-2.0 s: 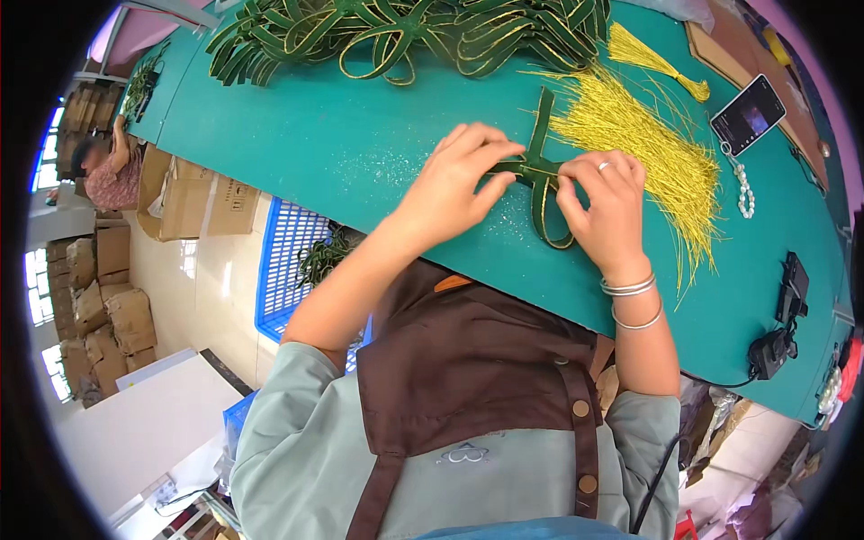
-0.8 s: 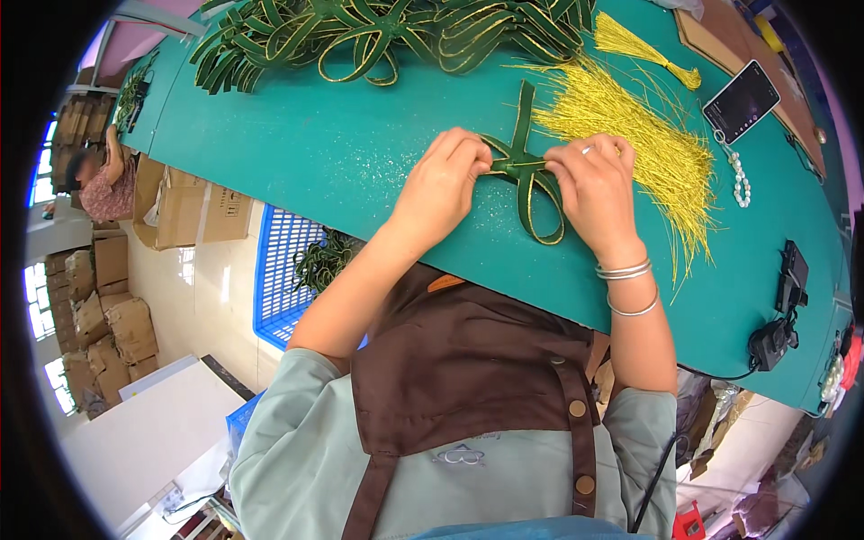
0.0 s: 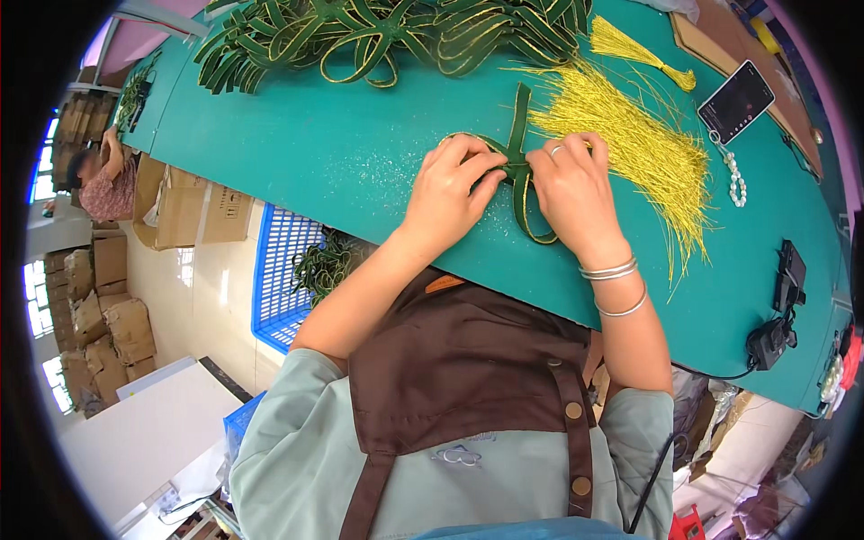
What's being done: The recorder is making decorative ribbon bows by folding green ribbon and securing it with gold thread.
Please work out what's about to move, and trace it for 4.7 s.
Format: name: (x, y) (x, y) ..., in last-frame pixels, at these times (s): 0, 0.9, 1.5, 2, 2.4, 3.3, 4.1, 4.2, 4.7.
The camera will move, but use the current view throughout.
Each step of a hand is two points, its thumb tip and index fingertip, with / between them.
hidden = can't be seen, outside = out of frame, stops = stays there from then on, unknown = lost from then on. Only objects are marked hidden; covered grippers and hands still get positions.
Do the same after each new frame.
green ribbon bow with gold edges: (517, 166) (505, 174) (489, 189) (502, 189) stops
thin gold thread: (517, 165) (502, 174) (498, 179) (520, 180) (525, 179) (528, 177) (529, 178) (525, 178) (502, 198)
left hand: (499, 178)/(501, 162) (488, 183)/(488, 174) (483, 177)/(484, 171) (511, 186)/(510, 181) (521, 188)/(517, 180) (517, 184)/(513, 181) (511, 191)/(510, 182) (497, 188)/(500, 176) (481, 182)/(490, 202)
right hand: (542, 171)/(536, 158) (515, 176)/(512, 170) (502, 192)/(501, 180) (525, 174)/(520, 169) (529, 172)/(524, 168) (539, 181)/(544, 173) (548, 172)/(548, 169) (546, 175)/(547, 173) (516, 205)/(514, 198)

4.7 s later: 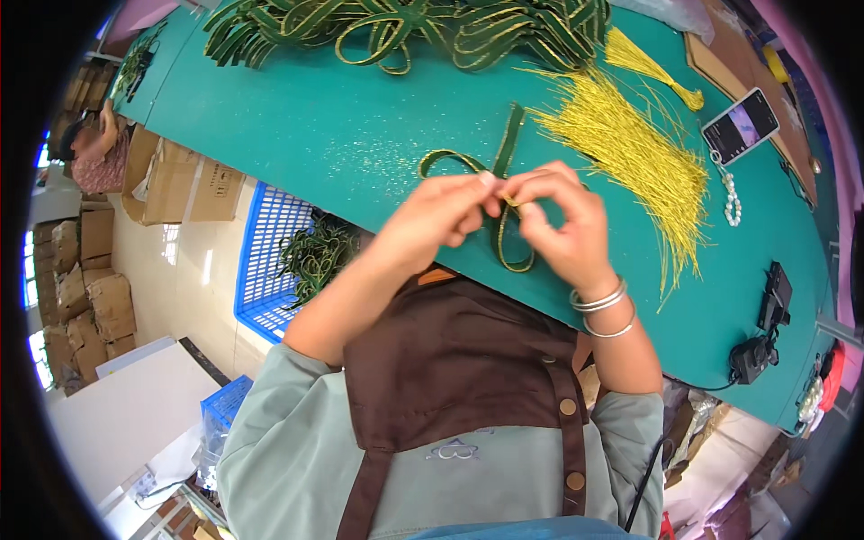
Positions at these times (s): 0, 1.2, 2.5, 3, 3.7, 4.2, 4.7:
green ribbon bow with gold edges: (504, 189) (494, 212) (499, 212) (497, 214) (503, 215) (494, 215) (377, 226)
left hand: (488, 180)/(494, 201) (483, 199)/(478, 189) (492, 213)/(486, 207) (491, 215)/(485, 208) (510, 210)/(510, 199) (499, 203)/(497, 199) (348, 215)/(352, 216)
right hand: (521, 206)/(521, 200) (501, 203)/(501, 195) (511, 205)/(511, 199) (508, 209)/(507, 204) (536, 197)/(540, 192) (514, 211)/(514, 189) (495, 204)/(495, 195)

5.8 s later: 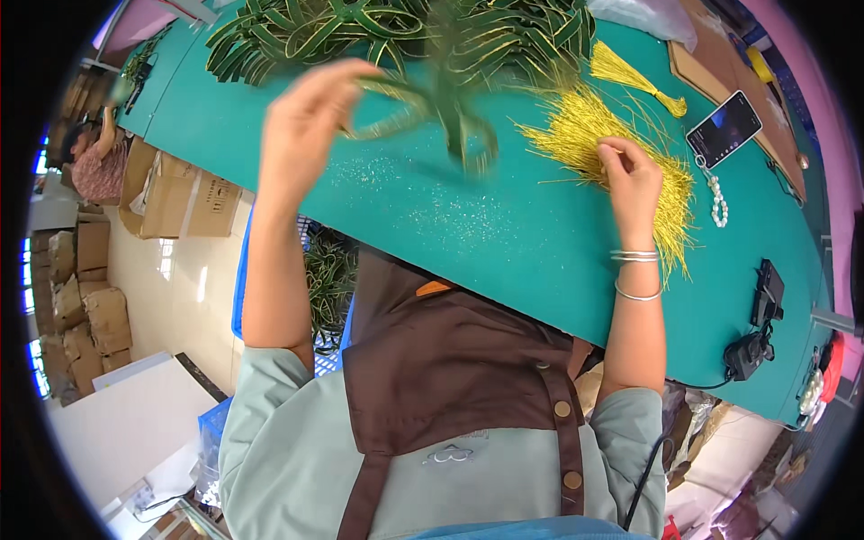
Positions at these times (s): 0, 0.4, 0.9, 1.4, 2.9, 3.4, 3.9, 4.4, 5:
green ribbon bow with gold edges: (447, 100) (486, 208) (487, 211) (487, 211) (466, 224) (486, 211) stops
thin gold thread: hidden hidden (490, 211) (491, 211) hidden (507, 190) (512, 192) (519, 194) (520, 193)
left hand: (356, 91)/(370, 77) (451, 162)/(480, 146) (466, 219)/(475, 199) (468, 218)/(475, 200) (509, 206)/(515, 192) (498, 199)/(501, 181) (505, 198)/(506, 189) (511, 202)/(510, 192) (513, 200)/(510, 192)
right hand: (599, 147)/(598, 144) (545, 186)/(546, 181) (510, 215)/(513, 212) (512, 217)/(517, 216) (505, 202)/(503, 198) (514, 187)/(507, 186) (516, 189)/(523, 189) (526, 189)/(532, 187) (522, 191)/(525, 182)

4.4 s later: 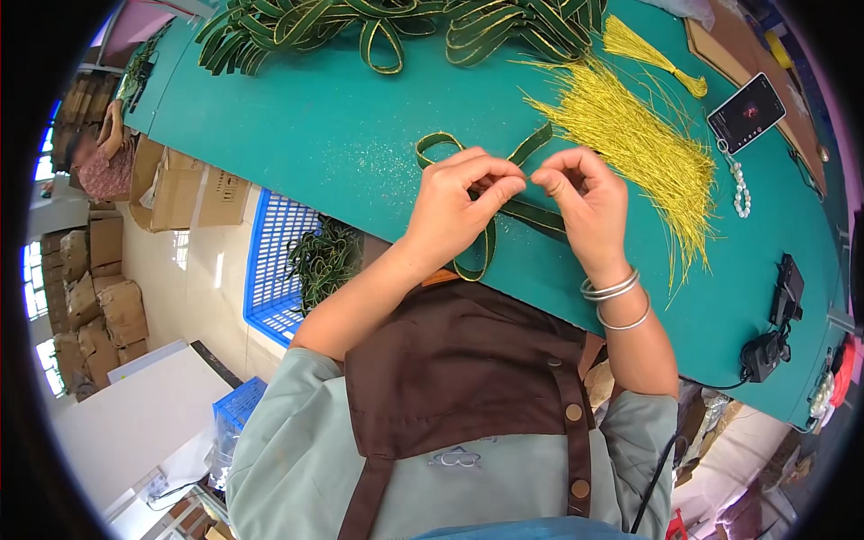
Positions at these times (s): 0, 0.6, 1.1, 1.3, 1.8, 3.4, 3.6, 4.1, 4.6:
thin gold thread: (528, 178) (528, 176) (532, 173) (518, 172) (531, 175) (491, 216) (483, 231) (486, 221) (490, 196)
left hand: (519, 186)/(518, 175) (521, 184)/(518, 175) (520, 174)/(517, 170) (508, 175)/(507, 172) (519, 180)/(518, 183) (460, 216)/(465, 222) (471, 200)/(489, 220) (474, 217)/(470, 210) (480, 185)/(475, 176)
right hand: (535, 172)/(542, 171) (530, 175)/(534, 165) (536, 181)/(534, 175) (525, 181)/(524, 176) (558, 180)/(546, 160) (508, 222)/(507, 211) (501, 237)/(496, 230) (497, 226)/(499, 216) (504, 204)/(505, 196)

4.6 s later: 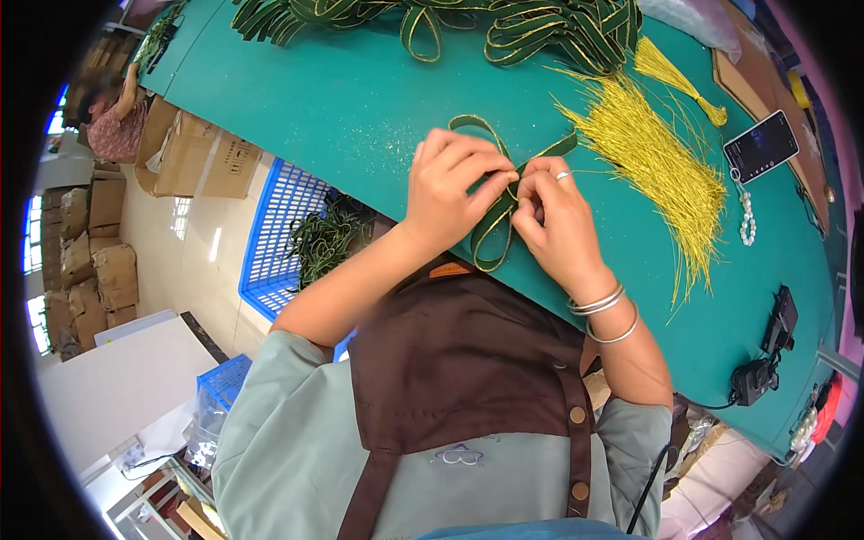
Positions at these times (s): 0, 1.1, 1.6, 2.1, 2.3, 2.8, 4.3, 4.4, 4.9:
thin gold thread: (514, 193) (520, 190) (524, 195) (526, 193) (527, 196) (548, 189) hidden hidden hidden
left hand: (505, 181)/(503, 172) (514, 196)/(509, 190) (523, 199)/(519, 194) (522, 199)/(515, 193) (521, 202)/(517, 194) (534, 196)/(534, 191) (255, 215)/(248, 206) (303, 146)/(296, 128) outside
right hand: (526, 203)/(528, 195) (525, 194)/(526, 185) (534, 193)/(535, 185) (541, 197)/(538, 187) (542, 196)/(541, 189) (561, 189)/(565, 181) (626, 136)/(628, 134) (629, 140)/(630, 138) (631, 141)/(632, 139)

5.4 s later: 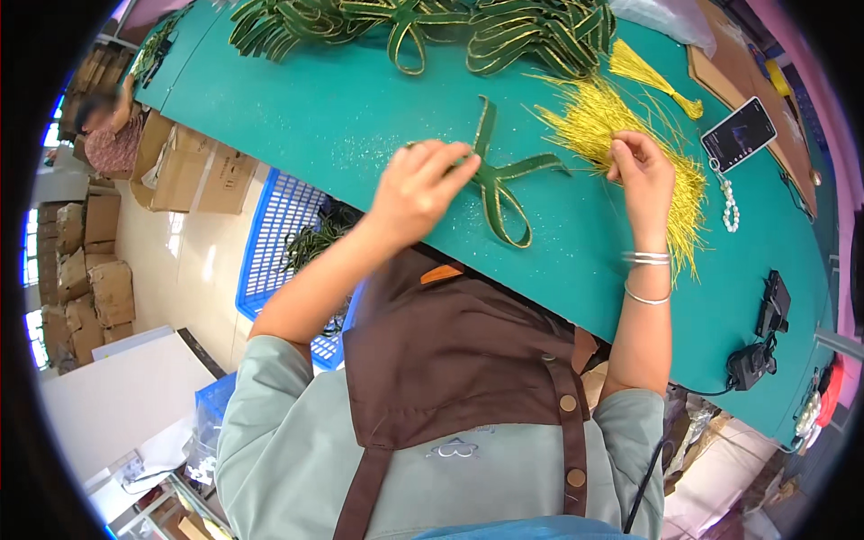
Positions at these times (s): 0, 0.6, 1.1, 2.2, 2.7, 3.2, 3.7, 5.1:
thin gold thread: (610, 182) (576, 166) (514, 182) (492, 187) (493, 188) (491, 184) (490, 187) (521, 152)
left hand: (449, 180)/(470, 157) (473, 205)/(481, 184) (473, 194)/(484, 177) (476, 195)/(484, 177) (476, 195)/(484, 177) (475, 194)/(484, 178) (478, 193)/(481, 181) (515, 145)/(516, 139)
right hand: (613, 142)/(609, 139) (585, 161)/(584, 155) (534, 186)/(533, 179) (508, 192)/(507, 186) (507, 192)/(507, 187) (502, 186)/(505, 183) (500, 189)/(499, 185) (545, 173)/(552, 163)

